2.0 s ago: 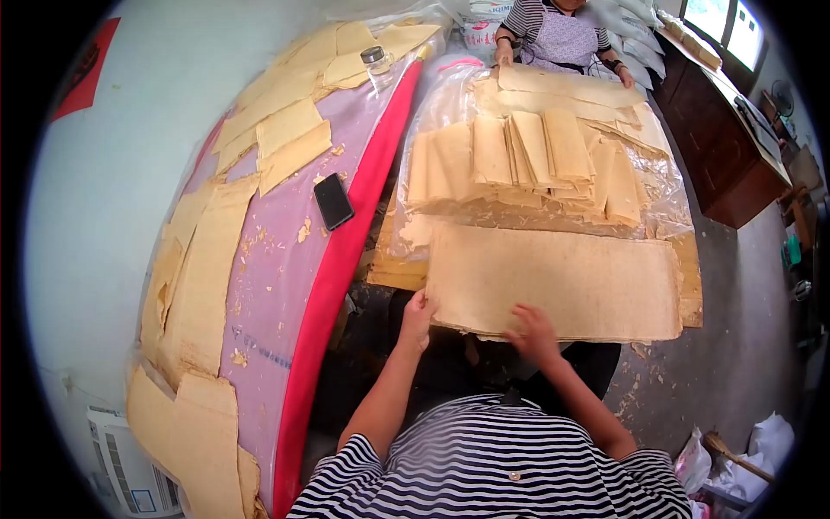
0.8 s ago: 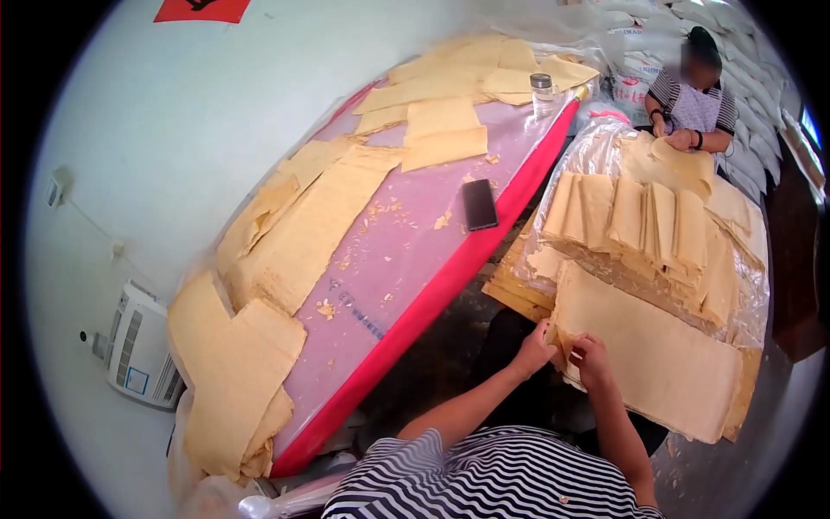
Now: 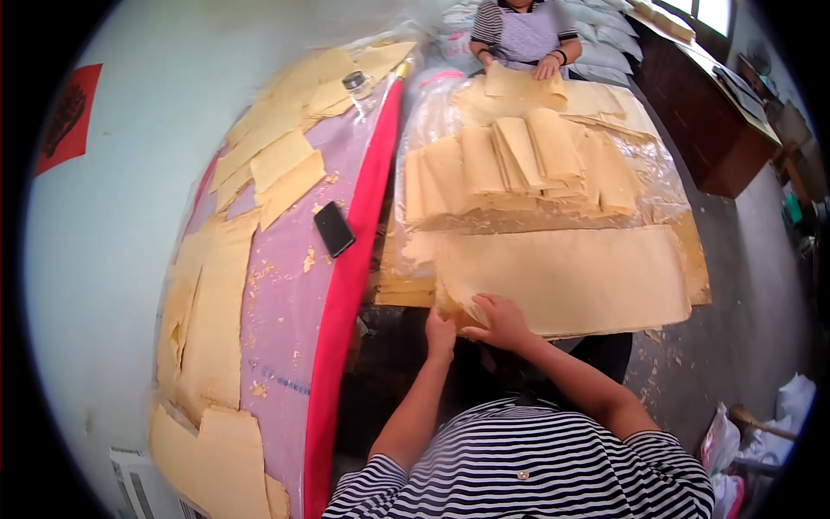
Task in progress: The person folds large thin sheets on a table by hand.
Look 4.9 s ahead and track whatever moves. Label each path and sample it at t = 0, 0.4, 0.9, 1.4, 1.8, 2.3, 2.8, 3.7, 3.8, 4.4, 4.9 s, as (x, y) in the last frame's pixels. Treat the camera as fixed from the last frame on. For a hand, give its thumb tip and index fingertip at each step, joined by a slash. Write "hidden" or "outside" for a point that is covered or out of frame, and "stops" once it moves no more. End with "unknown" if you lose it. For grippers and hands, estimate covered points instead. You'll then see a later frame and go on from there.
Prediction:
large thin tan sheet: (560, 282) (524, 279) (534, 270) (549, 282) (555, 283) (557, 279) (577, 276) (661, 251) (631, 272) (580, 285) (553, 274)
left hand: (459, 309)/(452, 303) (454, 310)/(445, 304) (508, 298)/(501, 265) (555, 308)/(559, 275) (549, 292)/(538, 279) (561, 296)/(560, 299) (568, 289)/(570, 267) (573, 275)/(578, 259) (575, 272)/(583, 259) (521, 291)/(521, 278) (520, 282)/(516, 260)
right hand: (474, 321)/(478, 302) (538, 257)/(534, 268) (564, 268)/(560, 268) (618, 312)/(616, 311) (570, 316)/(582, 295) (575, 321)/(577, 306) (619, 281)/(616, 285) (631, 267)/(630, 254) (579, 290)/(583, 289) (644, 303)/(633, 294) (557, 324)/(550, 302)

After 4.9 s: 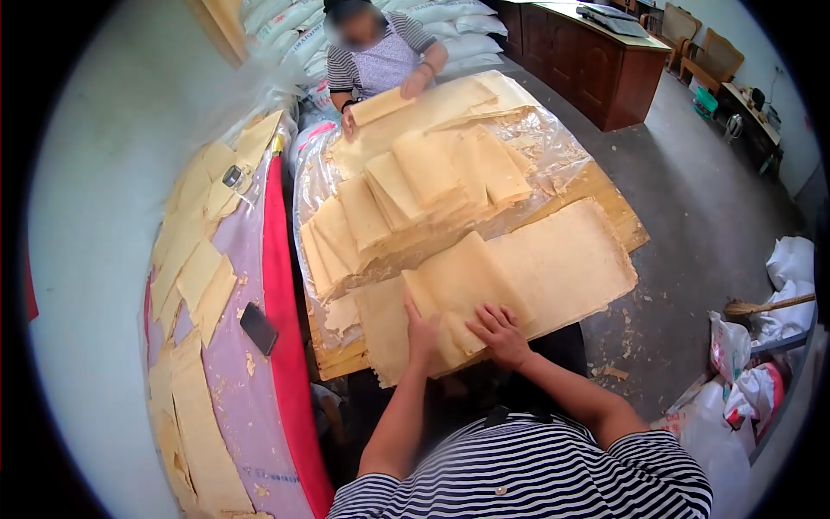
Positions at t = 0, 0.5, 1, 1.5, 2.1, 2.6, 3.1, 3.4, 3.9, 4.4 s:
large thin tan sheet: (464, 293) (458, 308) (468, 294) (465, 289) (369, 214) stops
long flat tan sheet: outside outside outside outside outside outside outside outside outside (202, 494)
left hand: (436, 314)/(425, 295) (449, 334)/(434, 319) (486, 303)/(478, 275) (453, 282)/(445, 261) (377, 268)/(365, 259) (309, 410)/(290, 403) outside outside (185, 488)/(176, 485) (246, 463)/(229, 462)
right hand: (488, 338)/(472, 321) (482, 357)/(482, 335) (499, 305)/(504, 296) (500, 281)/(500, 277) (475, 354)/(466, 330) (482, 328)/(466, 317) (482, 325)/(467, 309) (478, 333)/(459, 307) (393, 392)/(374, 379) (368, 417)/(352, 412)

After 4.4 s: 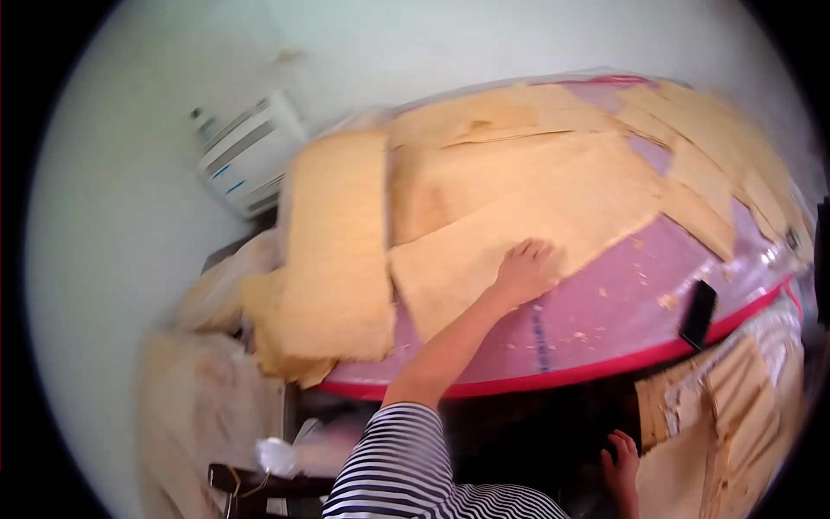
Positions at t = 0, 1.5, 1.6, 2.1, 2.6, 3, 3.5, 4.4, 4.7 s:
long flat tan sheet: (525, 234) (559, 214) stops
stack of long tan sheets: (337, 247) (536, 168) (547, 169) (572, 181) (564, 200) (578, 204) (604, 193) (549, 146) (547, 130)
left hand: (545, 274)/(541, 244) (558, 233)/(562, 233) (583, 236)/(587, 236) (488, 249)/(496, 221) (507, 296)/(517, 270) (526, 306)/(529, 265) (519, 306)/(520, 273) (491, 222)/(485, 196) (484, 185)/(473, 158)
right hand: (604, 455)/(612, 438) (632, 163)/(644, 142) (622, 202)/(632, 173) (598, 275)/(610, 255) (594, 242)/(607, 240) (606, 217)/(626, 221) (620, 207)/(619, 214) (593, 242)/(596, 232) (551, 214)/(552, 193)

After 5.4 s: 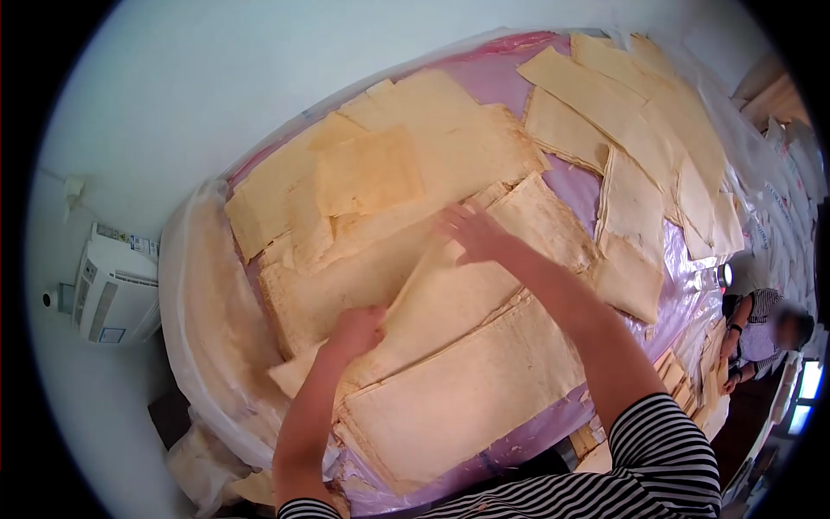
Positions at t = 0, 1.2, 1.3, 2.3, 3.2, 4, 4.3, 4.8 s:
stack of long tan sheets: (447, 298) (518, 367) (498, 372) (468, 366) hidden hidden hidden hidden
thin bunch of creased tan sheets: (396, 184) (396, 184) (396, 184) (392, 209) (456, 392) (456, 389) (464, 382) (486, 380)
left hand: (381, 335)/(382, 310) (355, 403)/(351, 390) (355, 394)/(349, 384) (304, 279)/(308, 277) (394, 497)/(389, 497) (437, 411)/(423, 391) (474, 394)/(454, 366) (446, 437)/(434, 415)
right hand: (456, 252)/(439, 220) (551, 271)/(541, 256) (534, 270)/(529, 259) (499, 207)/(506, 196) (611, 362)/(623, 349) (527, 378)/(519, 375) (483, 406)/(492, 373) (591, 364)/(587, 358)

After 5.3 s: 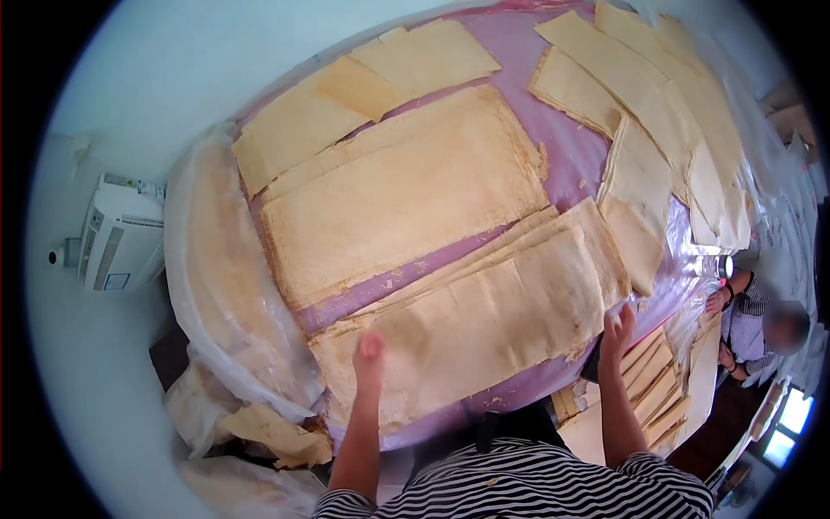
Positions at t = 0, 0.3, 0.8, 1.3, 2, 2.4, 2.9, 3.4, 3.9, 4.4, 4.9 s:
stack of rough-edged tan sheets: (405, 204) (404, 200) (411, 199) (495, 302) (467, 320) (467, 320) hidden hidden hidden hidden hidden
stack of rough-edged tan sheets: (363, 141) (363, 141) (363, 141) (363, 141) (393, 177) (383, 215) (505, 357) stops
bunch of overlapping tan sheets: (359, 88) (359, 88) (359, 88) (359, 88) (359, 88) (359, 88) (359, 88) (362, 93) (362, 95) (445, 171) (543, 238)
left hand: (381, 340)/(379, 338) (329, 278)/(338, 285) (305, 260)/(308, 257) (494, 404)/(501, 407) (310, 248)/(325, 252) (298, 288)/(300, 280) (373, 408)/(379, 413) (351, 239)/(332, 225) (350, 237)/(332, 224) (333, 219)/(346, 210) (430, 334)/(432, 334)
right hand: (604, 312)/(618, 303) (481, 235)/(474, 236) (507, 181)/(505, 183) (617, 281)/(622, 278) (500, 171)/(495, 178) (515, 178)/(516, 173) (508, 371)/(509, 378) (417, 95)/(420, 101) (404, 77)/(411, 79) (514, 175)/(516, 176) (632, 253)/(627, 250)

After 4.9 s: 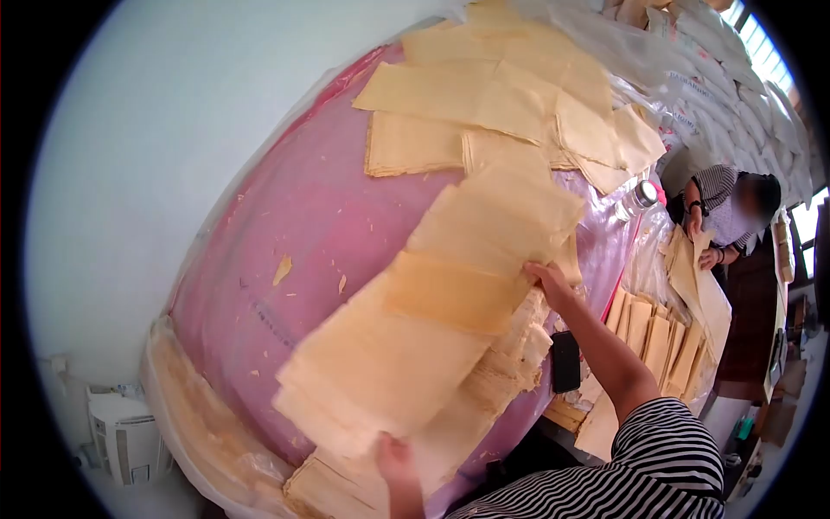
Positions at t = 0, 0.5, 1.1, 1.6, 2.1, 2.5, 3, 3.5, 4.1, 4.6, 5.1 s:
bunch of overlapping tan sheets: (444, 298) (444, 301) (454, 327) (442, 337) (441, 363) (422, 362) (592, 359) (634, 426) (622, 421) (630, 431) (634, 436)
left hand: (380, 435)/(382, 434) (378, 438)/(387, 427) (407, 455)/(402, 450) (411, 455)/(411, 446) (360, 468)/(357, 446) (550, 502)/(536, 468) (667, 495)/(678, 482) (612, 468)/(616, 455) (590, 442)/(589, 433) (607, 461)/(612, 453) (621, 460)/(627, 454)
right hand: (525, 264)/(521, 263) (529, 245)/(522, 247) (563, 264)/(559, 257) (504, 372)/(496, 347) (581, 311)/(573, 316) (560, 420)/(525, 443) (645, 426)/(627, 420) (672, 462)/(680, 456) (633, 469)/(648, 467) (617, 450)/(614, 440) (631, 453)/(626, 448)

